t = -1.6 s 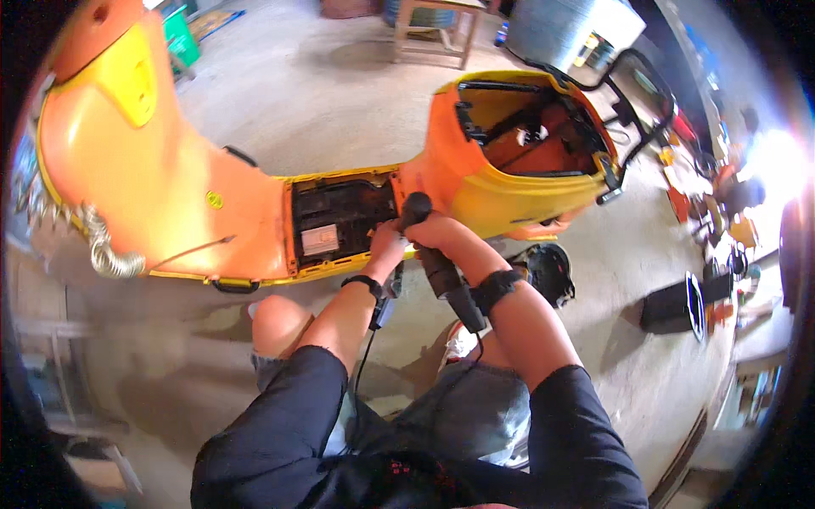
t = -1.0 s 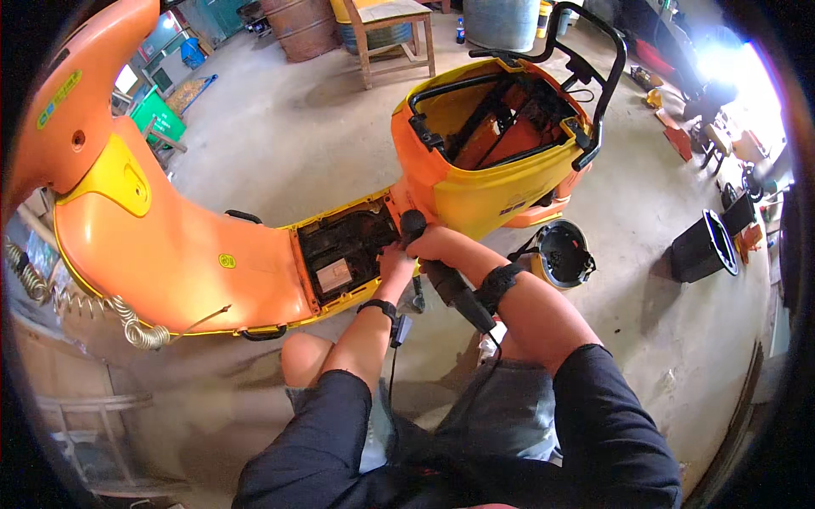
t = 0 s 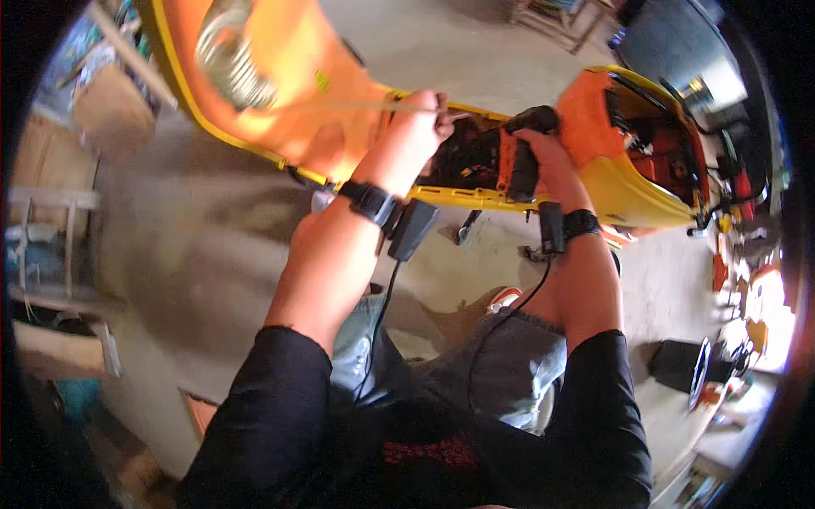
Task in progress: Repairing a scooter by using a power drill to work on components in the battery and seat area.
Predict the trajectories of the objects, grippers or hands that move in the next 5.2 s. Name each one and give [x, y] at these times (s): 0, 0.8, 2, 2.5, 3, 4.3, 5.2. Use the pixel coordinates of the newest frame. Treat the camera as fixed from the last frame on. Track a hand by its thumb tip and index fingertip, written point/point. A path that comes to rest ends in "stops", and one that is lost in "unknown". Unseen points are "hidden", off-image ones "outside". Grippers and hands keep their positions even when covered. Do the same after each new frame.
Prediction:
black cordless drill: [527, 143] [527, 127] stops
left hand: [434, 92]/[435, 97] [450, 93]/[456, 99] [453, 87]/[458, 95] [458, 85]/[464, 91] [459, 77]/[467, 84] [431, 68]/[440, 73] [448, 76]/[458, 82]
right hand: [520, 127]/[517, 134] [528, 116]/[521, 114] [525, 105]/[521, 107] [532, 104]/[523, 102] [532, 97]/[528, 105] [524, 96]/[520, 104] [529, 102]/[524, 110]

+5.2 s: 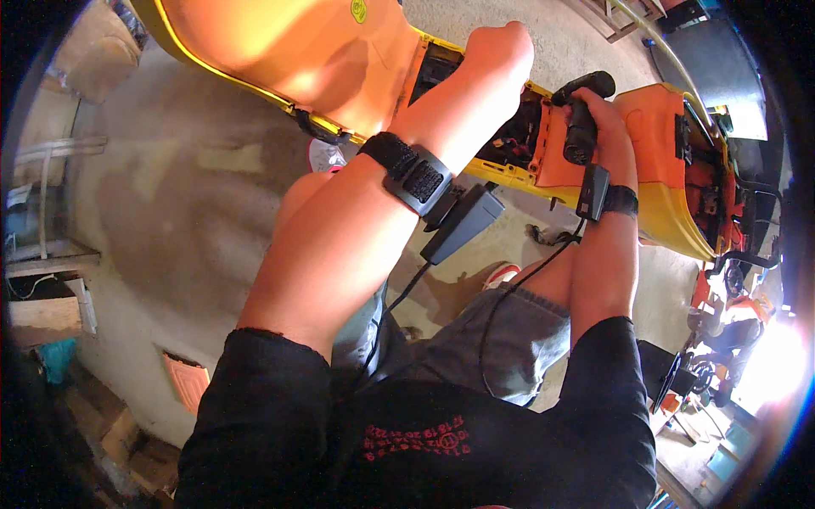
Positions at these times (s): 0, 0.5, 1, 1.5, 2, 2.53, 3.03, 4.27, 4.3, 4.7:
black cordless drill: [581, 109] [585, 111] [519, 195] [507, 219] [506, 235] [500, 290] [512, 284] [543, 207] [544, 203] [544, 233]
short metal socket bit: hidden hidden hidden hidden [526, 230] hidden hidden hidden hidden [450, 141]
small dark bolt: hidden hidden [530, 76] [520, 104] [511, 129] [564, 243] hidden hidden hidden hidden
left hand: [516, 41]/[525, 50] [542, 58]/[547, 70] [541, 84]/[530, 80] [507, 80]/[512, 72] [519, 114]/[517, 121] [581, 228]/[574, 240] [571, 196]/[566, 207] [442, 65]/[509, 93] [439, 61]/[513, 86] [556, 197]/[539, 189]
right hand: [587, 91]/[578, 96] [590, 96]/[581, 101] [524, 216]/[541, 194] [496, 260]/[525, 212] [477, 281]/[494, 219] [460, 313]/[453, 305] [475, 312]/[468, 301] [542, 241]/[516, 204] [545, 228]/[509, 195] [546, 236]/[500, 237]

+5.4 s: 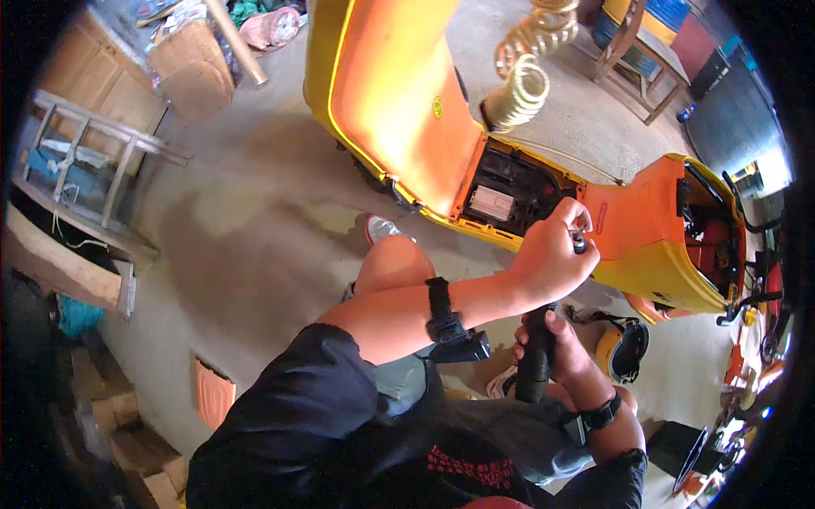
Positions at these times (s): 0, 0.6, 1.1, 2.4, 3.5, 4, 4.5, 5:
black cordless drill: [540, 333] [534, 298] [533, 285] [621, 345] [614, 479] [512, 295] [493, 324] hidden
short metal socket bit: [577, 239] [540, 206] [540, 183] hidden outside hidden hidden hidden
left hand: [590, 244]/[583, 228] [568, 211]/[568, 202] [566, 189]/[564, 189] [620, 333]/[604, 305] [624, 480]/[615, 483] [526, 285]/[519, 298] [503, 330]/[505, 309] [465, 315]/[454, 316]
right hand: [550, 311]/[523, 320] [522, 292]/[505, 311] [517, 278]/[497, 304] [565, 393]/[577, 357] outside [442, 491]/[439, 491] [434, 508]/[429, 508] outside

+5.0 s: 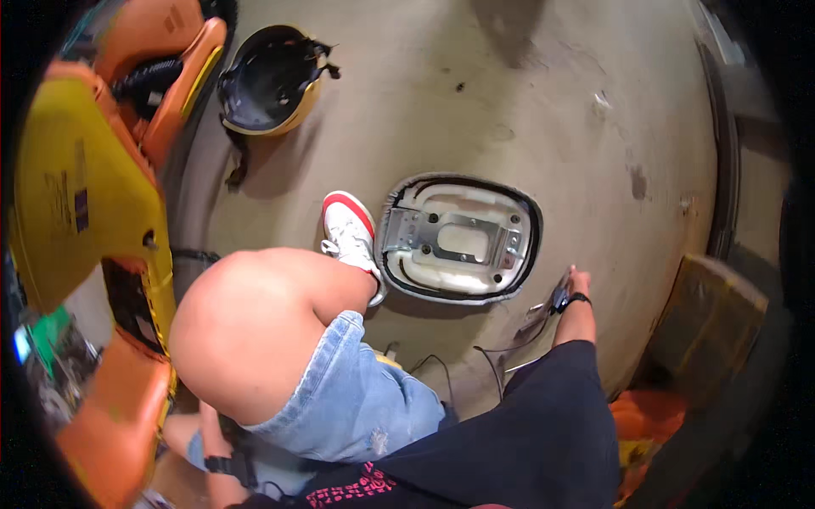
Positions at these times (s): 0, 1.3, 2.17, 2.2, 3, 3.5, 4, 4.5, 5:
black cordless drill: hidden [129, 391] [138, 445] [139, 445] [97, 406] [87, 405] [109, 446] [125, 428] [141, 434]
thin dark screwdriver bit: hidden [208, 241] [84, 447] [86, 451] [80, 445] [72, 433] [110, 459] hidden hidden
left hand: [212, 397]/[224, 388] [172, 419]/[140, 383] [164, 465]/[127, 431] [166, 465]/[130, 431] [109, 422]/[100, 407] [97, 425]/[99, 407] [101, 481]/[80, 452] [87, 434]/[93, 423] [94, 426]/[104, 420]
right hand: [570, 264]/[569, 274] [230, 255]/[213, 189] unknown

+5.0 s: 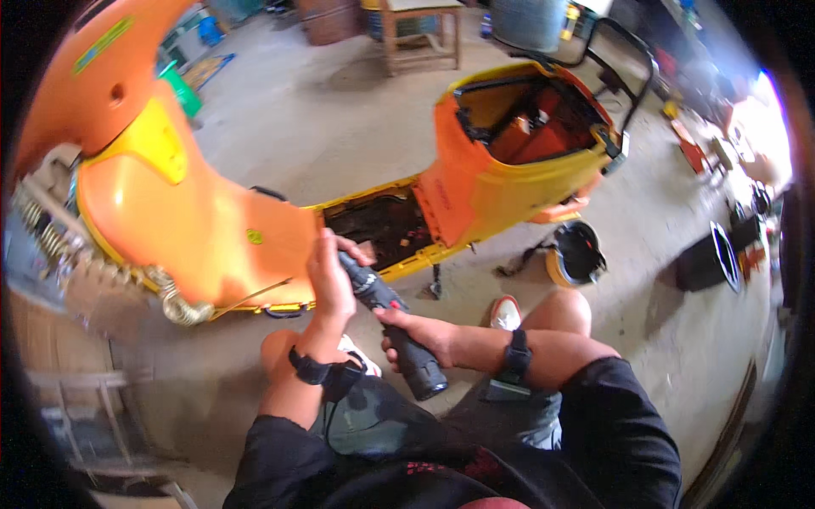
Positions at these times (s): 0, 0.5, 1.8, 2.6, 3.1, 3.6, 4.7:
black cordless drill: [385, 309] [341, 291] [382, 283] [371, 289] [371, 292] [377, 293] [385, 254]
left hand: [325, 232]/[346, 250] [289, 213]/[301, 228] [316, 211]/[345, 217] [339, 233]/[345, 242] [340, 238]/[347, 245] [343, 225]/[344, 235] [329, 219]/[361, 215]
right hand: [378, 311]/[385, 335] [364, 273]/[343, 283] [371, 293]/[384, 320] [377, 305]/[381, 321] [379, 308]/[386, 326] [375, 306]/[387, 323] [388, 250]/[380, 266]

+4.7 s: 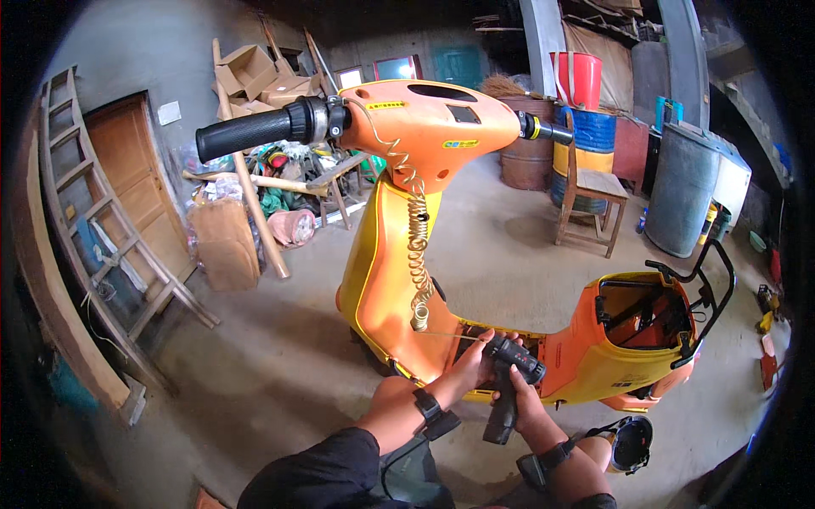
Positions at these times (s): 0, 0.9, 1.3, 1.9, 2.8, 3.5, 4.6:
black cordless drill: [509, 369] [543, 178] [472, 92] [451, 93] [439, 103] [436, 99] [442, 93]
left hand: [490, 328]/[509, 337] [277, 112]/[252, 122] [276, 103]/[257, 124] [276, 103]/[255, 130] [272, 99]/[253, 128] stops
right hand: [513, 367]/[499, 377] [526, 224]/[505, 169] [451, 120]/[451, 113] [422, 128]/[426, 117] [409, 134]/[407, 121] [405, 132]/[404, 117] [420, 128]/[417, 119]

